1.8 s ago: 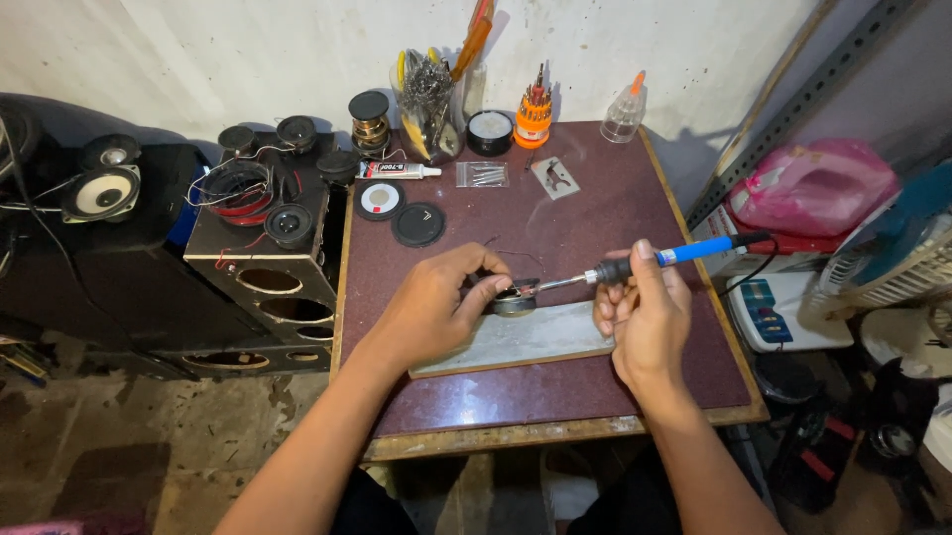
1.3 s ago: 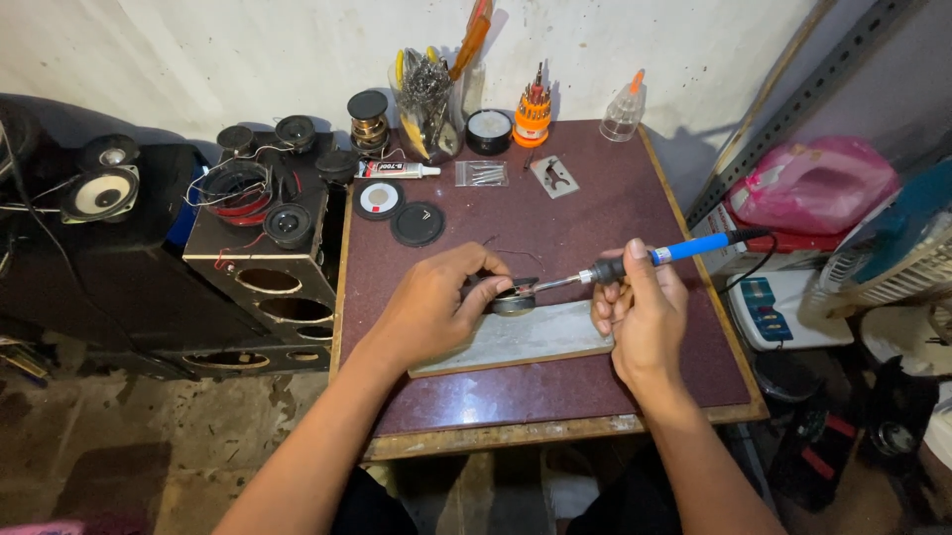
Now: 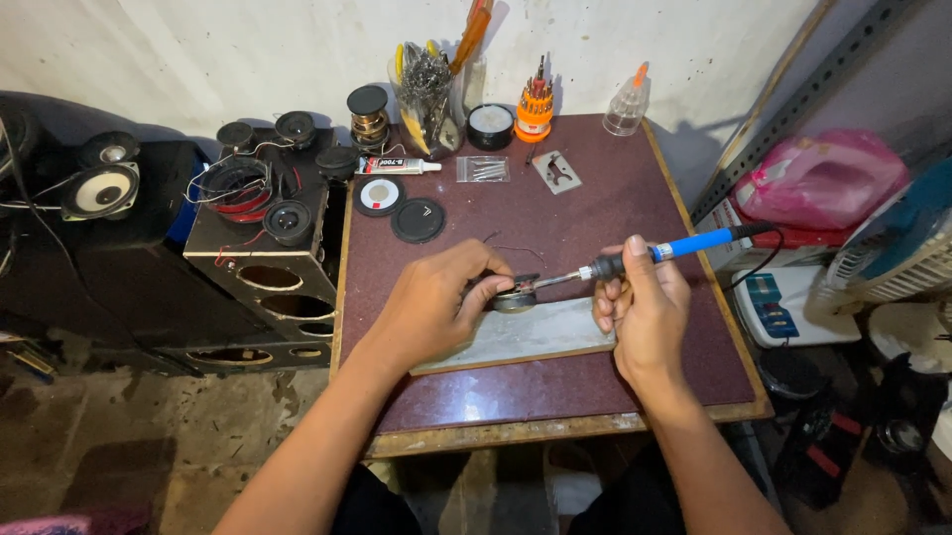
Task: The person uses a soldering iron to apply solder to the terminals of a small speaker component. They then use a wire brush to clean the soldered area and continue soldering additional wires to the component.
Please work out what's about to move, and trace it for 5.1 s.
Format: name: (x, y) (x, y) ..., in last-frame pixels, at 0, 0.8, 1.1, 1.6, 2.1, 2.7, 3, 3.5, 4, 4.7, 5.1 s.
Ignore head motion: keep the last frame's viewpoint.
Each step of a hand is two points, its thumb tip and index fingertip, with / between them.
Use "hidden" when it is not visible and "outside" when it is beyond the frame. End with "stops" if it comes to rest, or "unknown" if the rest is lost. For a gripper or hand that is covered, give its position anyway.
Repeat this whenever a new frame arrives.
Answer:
blue soldering iron: (629, 262) (638, 262) (651, 254) (589, 269) (578, 270) (651, 244) (648, 263) (642, 265) (635, 266) stops
right hand: (637, 241)/(606, 254) (645, 240)/(609, 252) (660, 240)/(626, 239) (536, 279)/(557, 237) (531, 280)/(549, 235) (640, 246)/(636, 220) (658, 244)/(619, 248) (647, 244)/(614, 254) (638, 245)/(607, 252) stops

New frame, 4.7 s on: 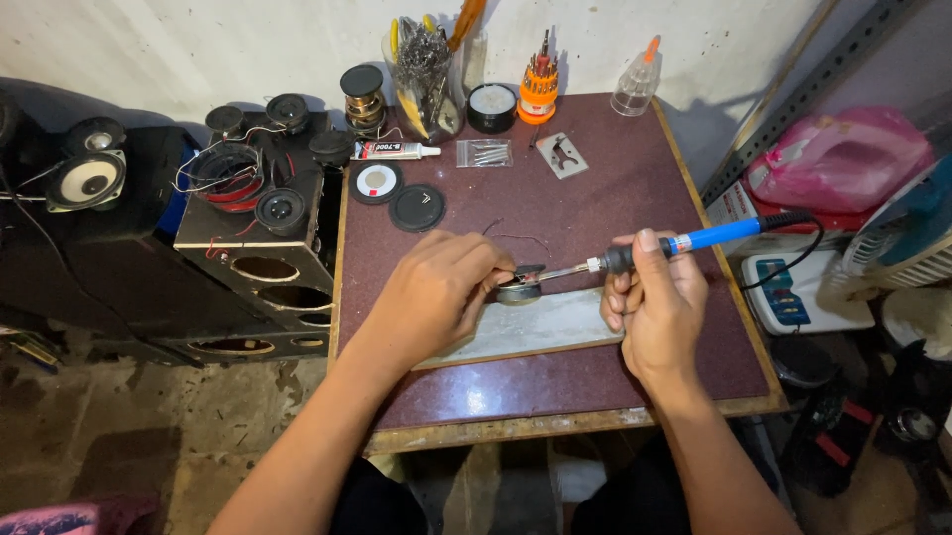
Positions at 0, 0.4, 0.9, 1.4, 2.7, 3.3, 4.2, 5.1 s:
blue soldering iron: (643, 254) (642, 253) (641, 253) (648, 253) (651, 252) (600, 243) (666, 232) (650, 249)
left hand: (508, 273)/(503, 274) (506, 272)/(503, 275) (506, 274)/(503, 276) (504, 275)/(504, 275) (509, 272)/(501, 277) (501, 268)/(503, 235) (499, 262)/(508, 266) (513, 264)/(519, 265)
right hand: (647, 231)/(618, 240) (645, 231)/(616, 240) (644, 232)/(616, 240) (655, 231)/(622, 241) (659, 231)/(623, 241) (559, 246)/(567, 210) (678, 217)/(636, 211) (654, 226)/(617, 238)

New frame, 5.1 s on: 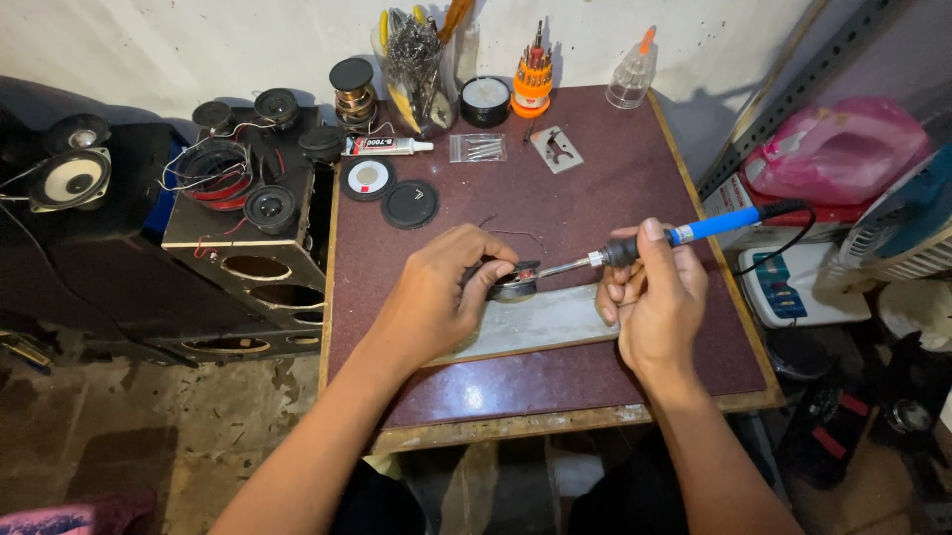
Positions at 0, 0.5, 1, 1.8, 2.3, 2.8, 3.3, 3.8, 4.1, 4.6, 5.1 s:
blue soldering iron: (646, 245) (641, 246) (638, 246) (636, 245) (645, 245) (667, 238) stops
blue spool of solder wire: hidden hidden hidden hidden hidden (446, 268) (447, 252) (442, 248) (447, 254) hidden hidden
left hand: (506, 262)/(512, 263) (506, 261)/(514, 260) (505, 260)/(513, 262) (506, 262)/(513, 263) (505, 261)/(512, 263) (485, 249)/(493, 245) (438, 232)/(438, 218) (440, 257)/(444, 218) (480, 271)/(484, 246) (516, 282)/(512, 264) (510, 278)/(515, 267)
right hand: (649, 222)/(612, 234) (644, 222)/(611, 234) (642, 223)/(609, 235) (640, 221)/(608, 233) (649, 221)/(612, 234) (678, 218)/(632, 224) (683, 213)/(641, 227) (678, 217)/(639, 215) stops

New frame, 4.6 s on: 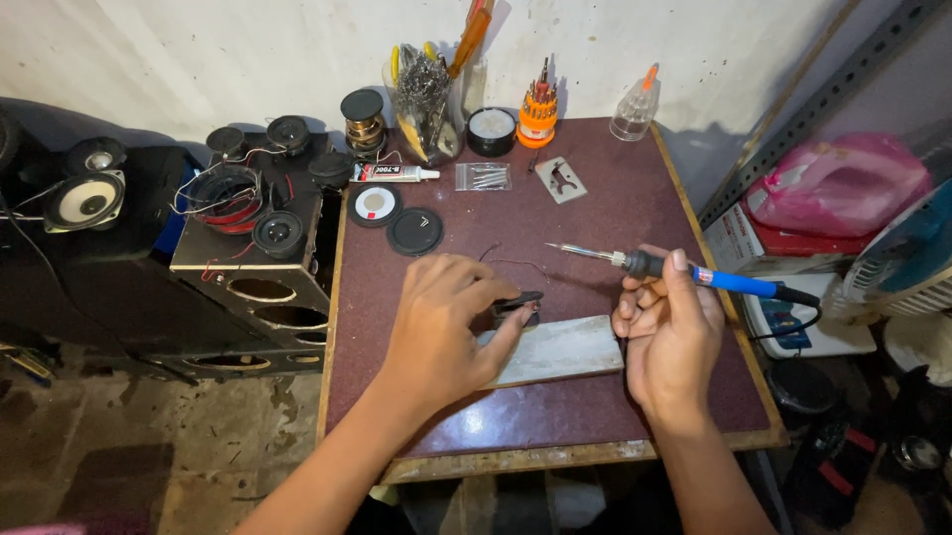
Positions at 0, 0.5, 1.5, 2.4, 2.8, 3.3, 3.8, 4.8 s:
blue soldering iron: (669, 269) (669, 268) (667, 269) (671, 268) (686, 270) (693, 281) (706, 307) (698, 307)
small round speaker with metal magnet: (516, 308) (518, 308) (511, 308) (508, 309) (511, 298) (494, 345) (485, 333) (484, 337)
left hand: (519, 315)/(515, 296) (513, 311)/(518, 300) (520, 318)/(507, 290) (522, 361)/(531, 274) (524, 347)/(532, 274) (536, 456)/(483, 287) (524, 421)/(473, 290) (518, 430)/(477, 295)
right hand: (678, 252)/(640, 251) (678, 254)/(642, 251) (674, 252)/(637, 248) (681, 250)/(644, 268) (698, 256)/(658, 255) (695, 269)/(674, 260) (705, 302)/(677, 285) (702, 306)/(675, 289)

